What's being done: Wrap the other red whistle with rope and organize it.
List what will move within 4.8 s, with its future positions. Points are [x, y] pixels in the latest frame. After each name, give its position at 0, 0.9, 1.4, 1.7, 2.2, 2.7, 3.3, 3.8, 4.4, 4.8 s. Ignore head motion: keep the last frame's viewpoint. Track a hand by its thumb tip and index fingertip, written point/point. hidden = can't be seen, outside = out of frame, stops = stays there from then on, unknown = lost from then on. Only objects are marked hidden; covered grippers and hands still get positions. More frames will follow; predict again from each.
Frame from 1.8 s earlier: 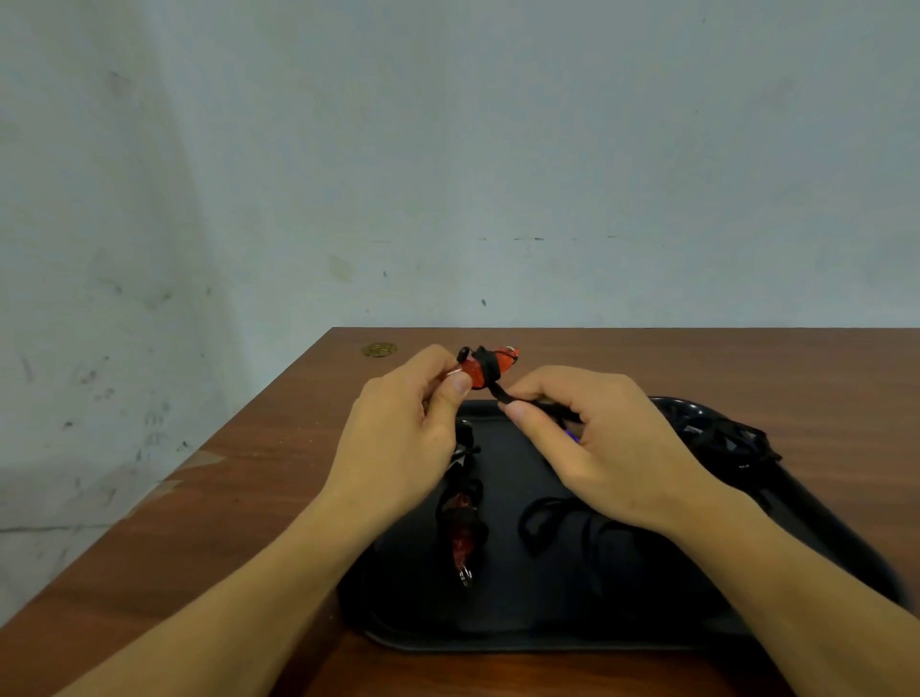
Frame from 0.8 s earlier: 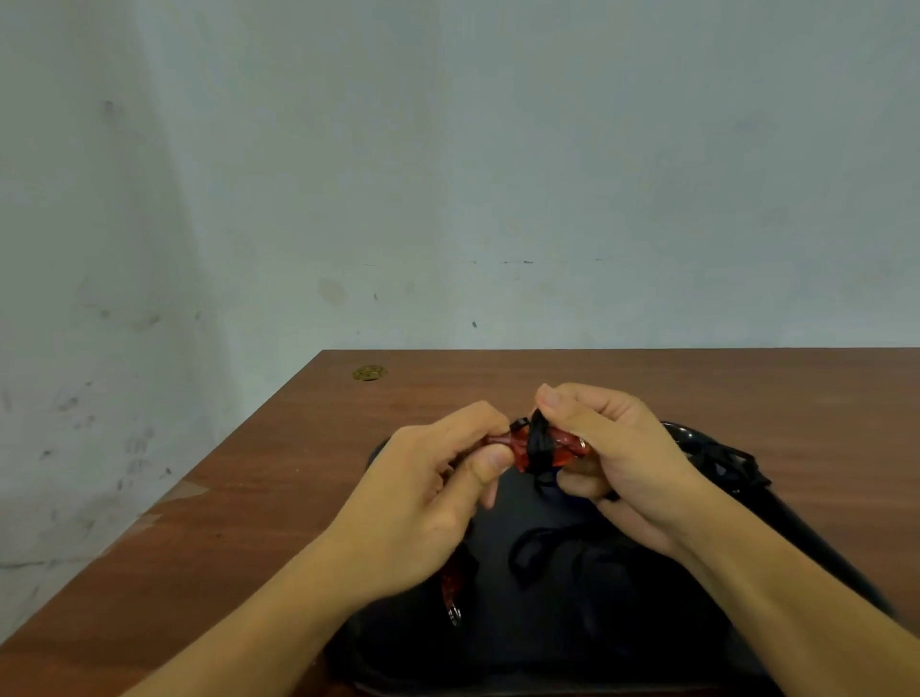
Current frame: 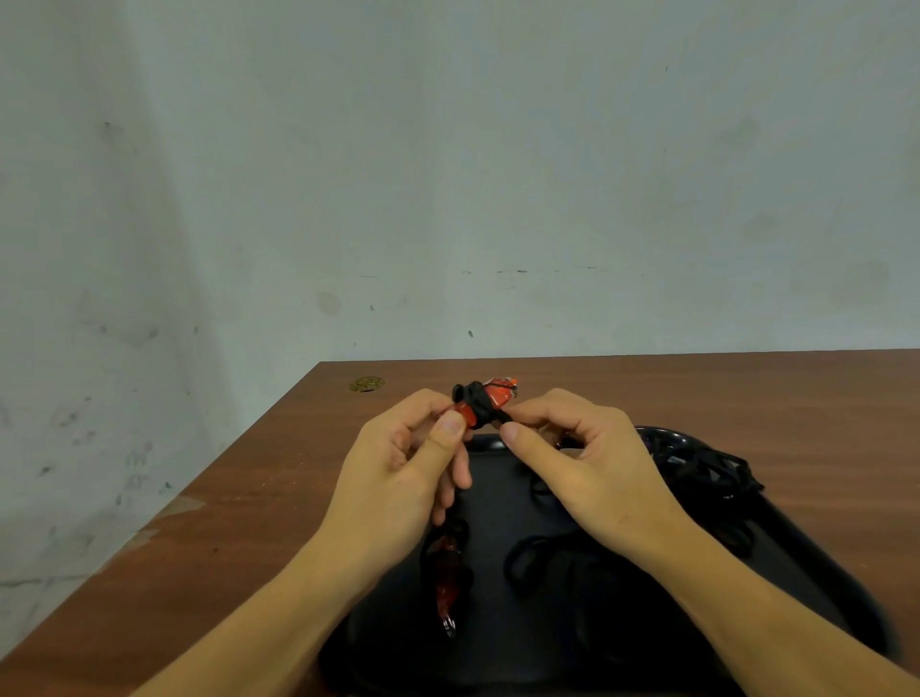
red whistle with black cord: [482, 401] [448, 393] [485, 434] [480, 426] [484, 421] [498, 455] [473, 444] [484, 441] [489, 454] [477, 457]
left hand: [462, 411]/[478, 437] [438, 399]/[445, 429] [488, 447]/[479, 440] [511, 449]/[477, 444] [494, 433]/[507, 418] [511, 474]/[501, 409] [494, 455]/[498, 421] [487, 458]/[491, 425] [493, 468]/[496, 438] [486, 466]/[492, 431]
right hand: [506, 432]/[493, 424] [500, 439]/[479, 405] [513, 420]/[492, 392] [502, 424]/[484, 393] [511, 417]/[506, 382] [513, 422]/[500, 398] [492, 428]/[473, 383] [497, 434]/[492, 425] [517, 464]/[512, 446] [511, 471]/[509, 451]

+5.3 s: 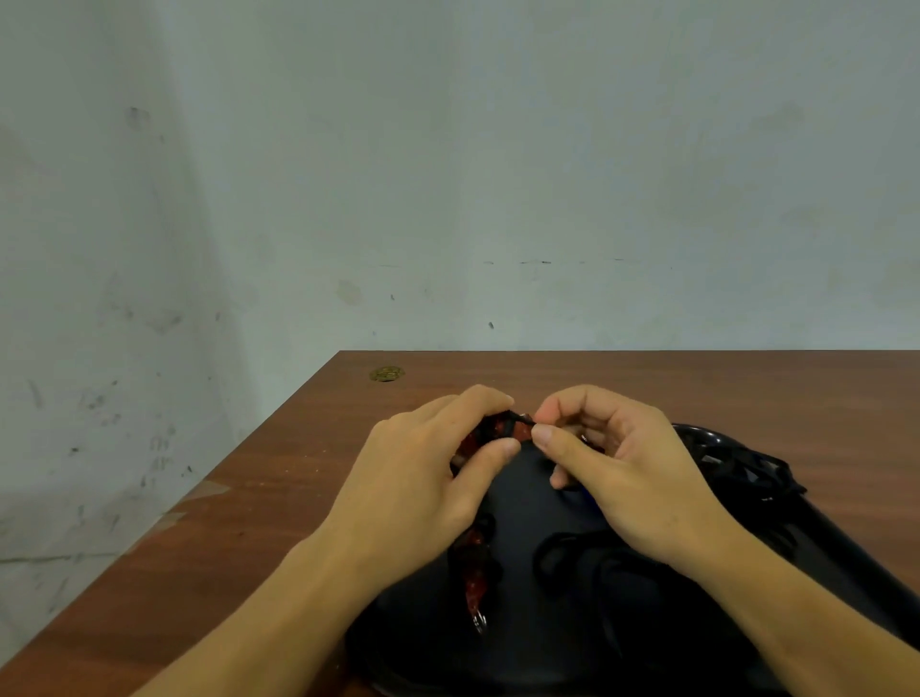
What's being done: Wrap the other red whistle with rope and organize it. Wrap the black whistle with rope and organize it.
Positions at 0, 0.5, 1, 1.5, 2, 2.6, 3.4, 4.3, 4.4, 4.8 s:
red whistle with black cord: [499, 431] [506, 432] [524, 418] [541, 475] stops
black whistle with black cord: hidden hidden [581, 441] [581, 441] [581, 441] [612, 279] [539, 248] [556, 380] [537, 407] [588, 485]
left hand: [516, 442]/[516, 406] [503, 432]/[511, 415] [521, 429]/[536, 407] [525, 479]/[556, 474] [503, 445]/[536, 423] [606, 280]/[576, 324] [485, 277]/[512, 348] [533, 377]/[519, 428] [527, 409]/[497, 438] [559, 482]/[524, 502]
right hand: [533, 433]/[533, 430] [522, 438]/[515, 436] [556, 515]/[542, 481] [611, 500]/[603, 474] [565, 447]/[553, 413] [592, 302]/[590, 280] [706, 310]/[679, 283] [537, 420]/[532, 452] [532, 432]/[542, 464] [563, 424]/[584, 446]

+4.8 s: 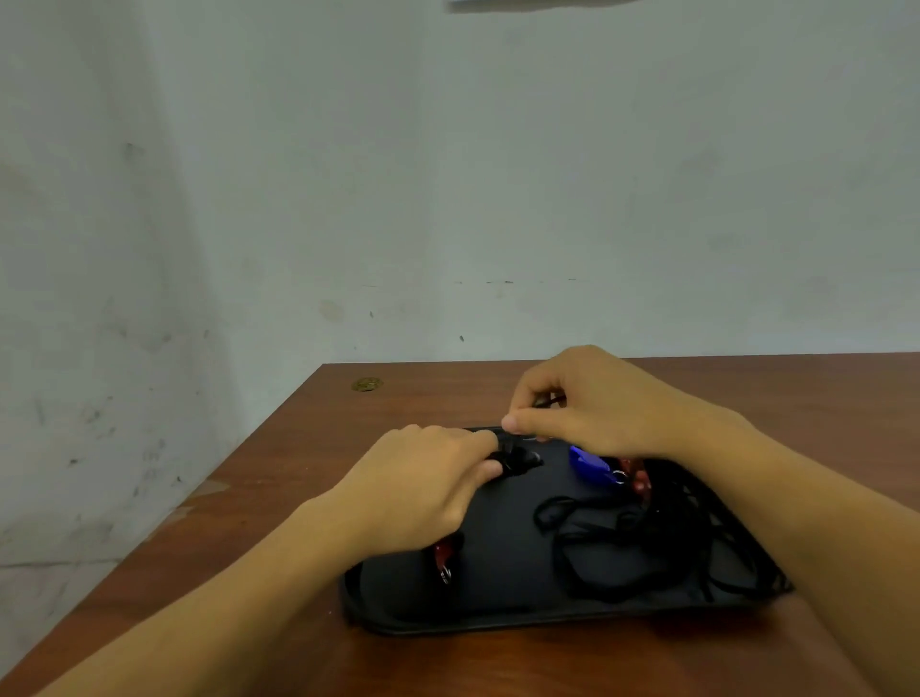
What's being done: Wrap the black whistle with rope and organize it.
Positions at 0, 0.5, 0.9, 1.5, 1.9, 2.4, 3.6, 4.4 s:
black whistle with black cord: [513, 460] [524, 440] [508, 412] [493, 441] [519, 460] [535, 451] [476, 407] [516, 453]
left hand: [499, 462]/[472, 478] [505, 441]/[489, 468] [483, 419]/[491, 445] [482, 451]/[465, 463] [501, 458]/[480, 484] [504, 452]/[507, 481] [474, 418]/[458, 457] [508, 464]/[477, 496]
right hand: [500, 417]/[516, 434] [517, 407]/[531, 439] [518, 402]/[515, 435] [506, 426]/[511, 439] [511, 430]/[519, 441] [511, 411]/[526, 451] [492, 447]/[483, 455] [520, 415]/[529, 442]

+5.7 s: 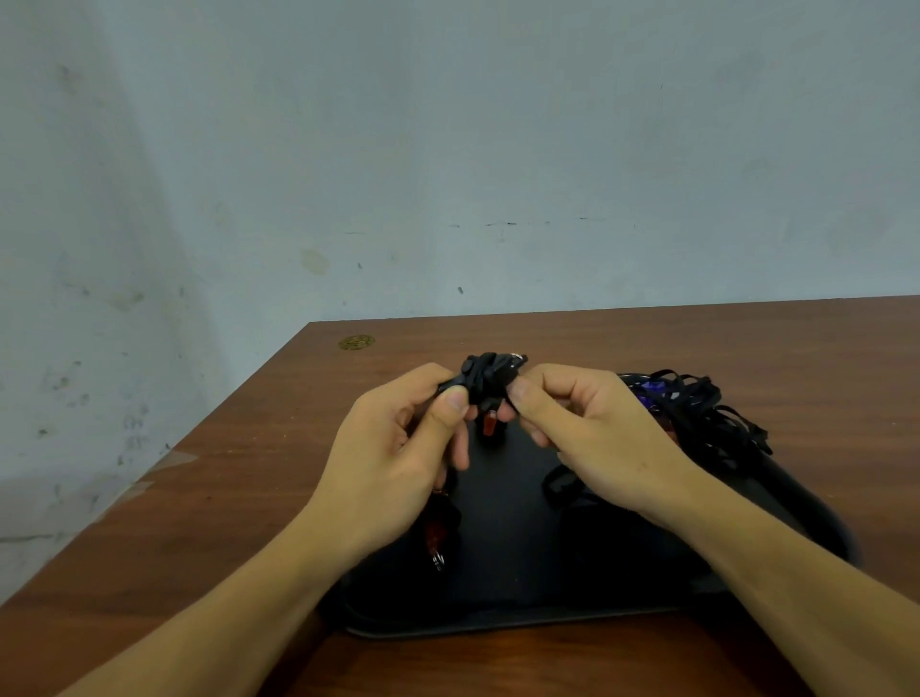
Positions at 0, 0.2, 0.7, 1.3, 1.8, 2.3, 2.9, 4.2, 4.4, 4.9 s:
black whistle with black cord: [487, 377] [473, 375] [513, 422] [526, 418] [488, 373] [457, 361] [486, 404] [460, 374] [461, 381] [497, 413]
left hand: [460, 385]/[474, 420] [448, 385]/[451, 421] [493, 428]/[474, 453] [494, 418]/[492, 462] [461, 384]/[476, 416] [444, 371]/[436, 420] [490, 418]/[453, 449] [493, 356]/[504, 413] [492, 377]/[506, 416] [507, 433]/[482, 422]
right hand: [513, 385]/[501, 424] [506, 408]/[483, 417] [511, 382]/[514, 402] [528, 376]/[553, 423] [499, 398]/[505, 435] [514, 386]/[503, 397] [508, 386]/[483, 354] [483, 360]/[458, 335] [481, 362]/[461, 350] [490, 375]/[488, 403]

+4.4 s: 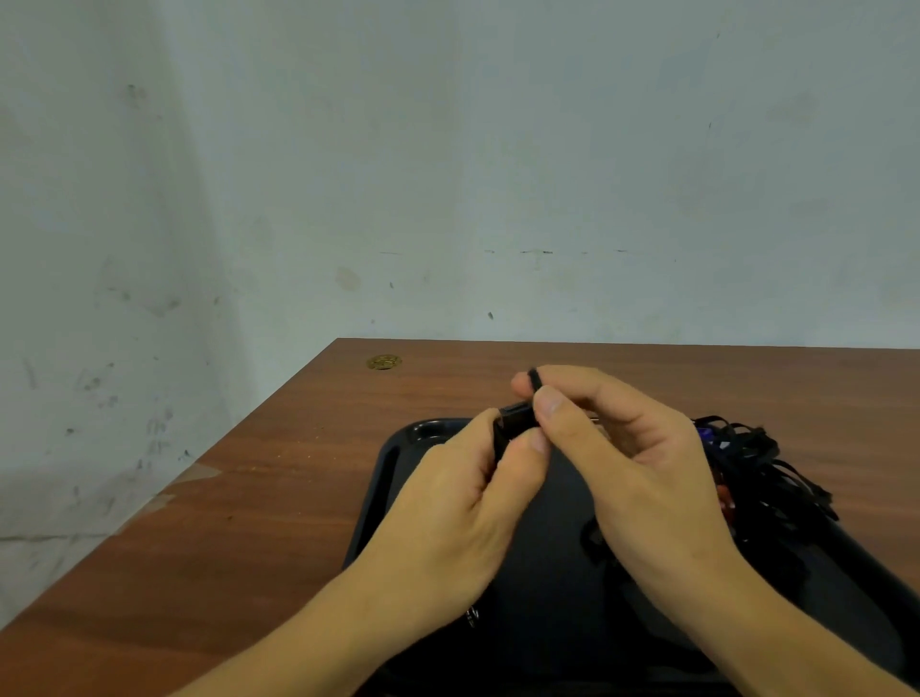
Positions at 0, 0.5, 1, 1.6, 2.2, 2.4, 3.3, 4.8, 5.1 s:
black whistle with black cord: [516, 423] [549, 459] [533, 461] [532, 453] [526, 454] [522, 453] [518, 460] [517, 441] [515, 440]
left hand: [555, 423]/[561, 464] [559, 482]/[528, 465] [550, 480]/[524, 470] [572, 480]/[553, 438] [562, 480]/[545, 446] [555, 478]/[536, 443] [553, 482]/[549, 444] [536, 484]/[540, 444] [540, 475]/[539, 441]
right hand: [539, 404]/[517, 389] [545, 418]/[543, 449] [547, 442]/[542, 452] [554, 438]/[549, 448] [560, 465]/[547, 462] [543, 465]/[545, 458] [542, 460]/[536, 450] [545, 438]/[538, 427] [541, 442]/[539, 434]

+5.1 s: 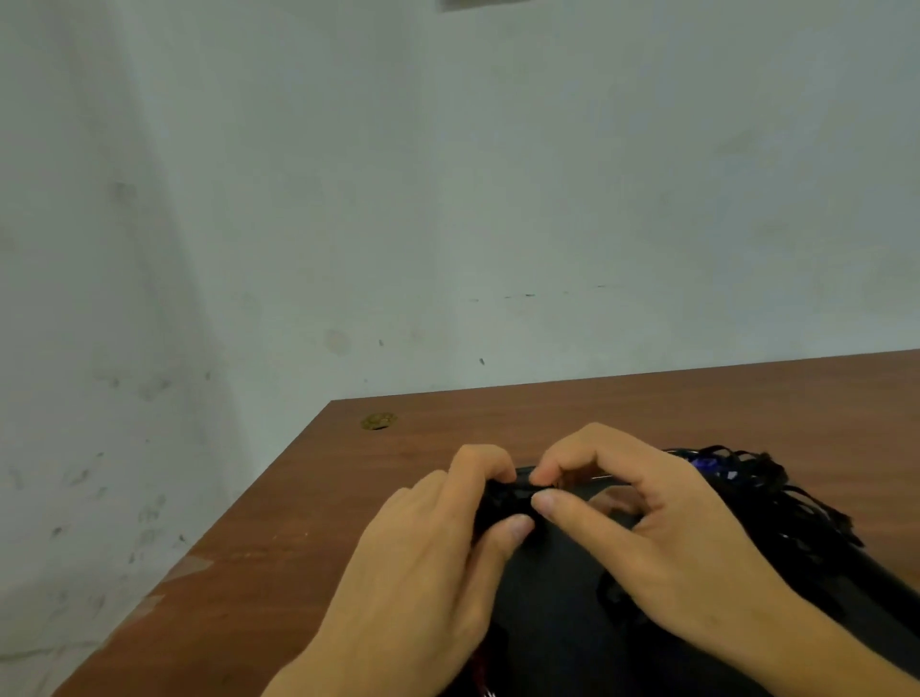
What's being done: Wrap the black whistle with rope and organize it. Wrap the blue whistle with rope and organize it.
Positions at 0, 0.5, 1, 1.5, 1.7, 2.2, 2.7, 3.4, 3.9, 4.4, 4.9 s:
black whistle with black cord: [507, 502] [511, 485] [500, 475] [500, 472] [503, 471] [492, 467] [487, 464] [570, 614] [558, 633] stops
left hand: [538, 537]/[532, 502] [527, 499]/[495, 479] [512, 483]/[481, 495] [506, 490]/[487, 500] [507, 479]/[507, 443] [483, 454]/[522, 465] [469, 441]/[524, 441] [462, 448]/[494, 472] [472, 455]/[498, 484] [481, 465]/[498, 495] [483, 464]/[499, 496]
right hand: [536, 499]/[532, 492] [542, 472]/[524, 451] [532, 484]/[513, 455] [529, 483]/[520, 479] [538, 478]/[526, 458] [504, 539]/[494, 414] [480, 542]/[482, 406] [583, 684]/[535, 560] [563, 676]/[530, 565] [675, 519]/[653, 518] [666, 521]/[658, 495]

